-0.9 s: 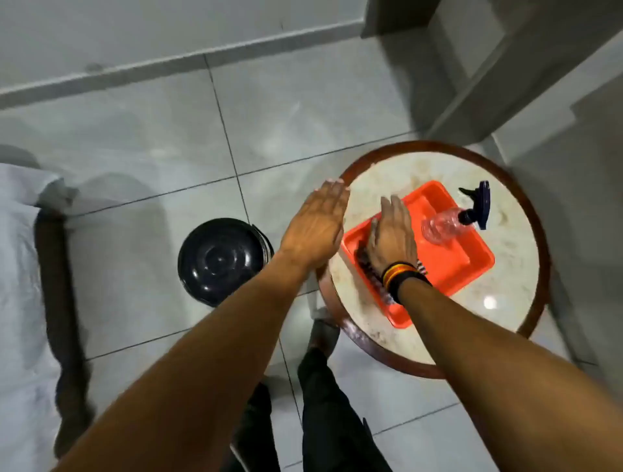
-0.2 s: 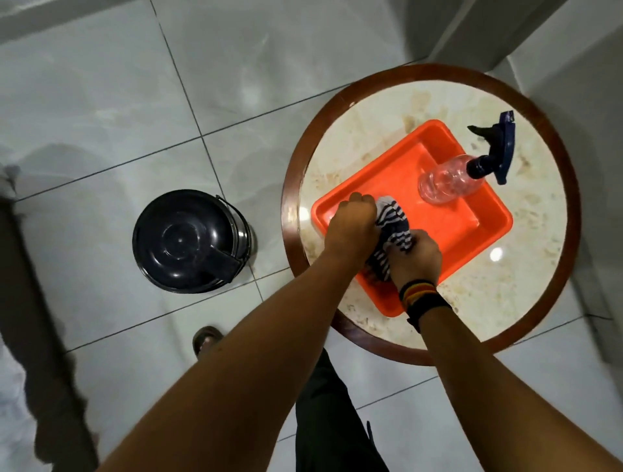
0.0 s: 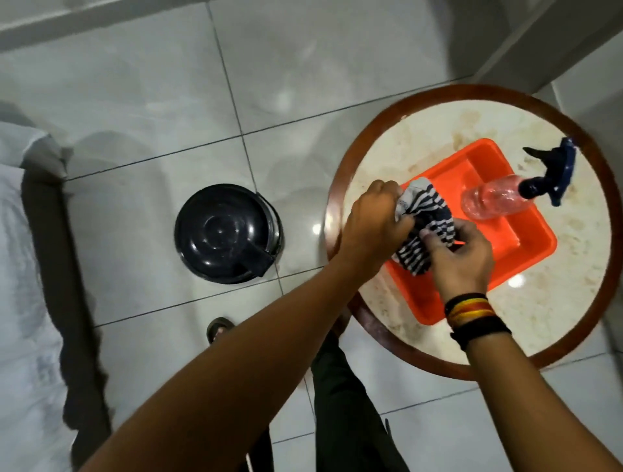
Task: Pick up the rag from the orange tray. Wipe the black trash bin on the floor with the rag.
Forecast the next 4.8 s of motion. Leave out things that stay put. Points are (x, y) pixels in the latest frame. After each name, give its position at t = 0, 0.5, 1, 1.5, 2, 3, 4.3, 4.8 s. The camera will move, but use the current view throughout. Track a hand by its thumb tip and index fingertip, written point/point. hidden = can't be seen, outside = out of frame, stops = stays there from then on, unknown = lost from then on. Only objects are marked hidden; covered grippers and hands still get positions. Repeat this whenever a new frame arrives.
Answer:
black and white striped rag: (422, 224) (219, 236) (222, 226) (200, 213) (217, 220) (215, 202) (232, 235) (233, 233)
left hand: (400, 217)/(394, 199) (214, 244)/(205, 240) (207, 251)/(167, 232) (215, 254)/(175, 235) (221, 249)/(175, 234) (225, 251)/(174, 235) (221, 250)/(173, 235) (210, 210)/(190, 181)
right hand: (424, 229)/(434, 227) (237, 222)/(239, 209) (228, 224)/(251, 203) (192, 228)/(182, 205) (214, 235)/(208, 213) (213, 204)/(217, 189) (231, 245)/(242, 224) (232, 240)/(241, 220)

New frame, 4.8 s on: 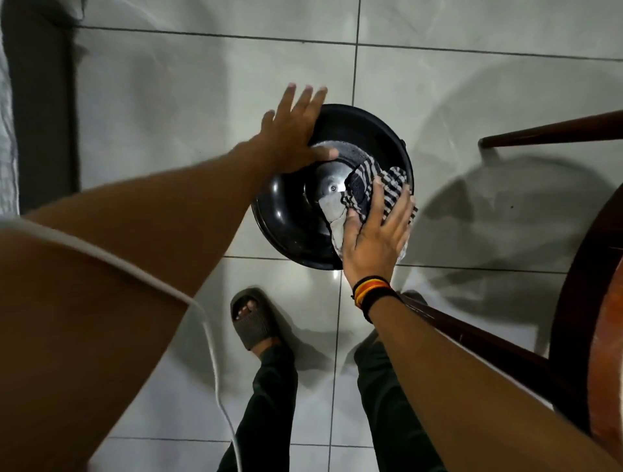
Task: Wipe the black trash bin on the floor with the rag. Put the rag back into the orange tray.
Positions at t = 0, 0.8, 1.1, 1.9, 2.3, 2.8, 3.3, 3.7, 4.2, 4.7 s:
black and white striped rag: (368, 202) (343, 165) (327, 253) (333, 136) (363, 214) (384, 174) (306, 273) (362, 226) (526, 271) outside
black trash bin with lid: (332, 187) (318, 208) (316, 204) (319, 193) (318, 189) (318, 185) (320, 186) (320, 192) stops
left hand: (339, 150)/(317, 87) (290, 204)/(272, 150) (285, 199)/(270, 156) (306, 180)/(261, 155) (294, 184)/(260, 151) (295, 181)/(260, 152) (295, 187)/(264, 153) (367, 220)/(364, 228) (528, 214)/(536, 207) outside
right hand: (355, 212)/(379, 183) (336, 177)/(324, 143) (307, 273)/(326, 238) (305, 141)/(305, 107) (359, 224)/(386, 205) (384, 183)/(405, 169) (300, 283)/(339, 263) (345, 260)/(414, 205) (610, 255)/(523, 243) outside

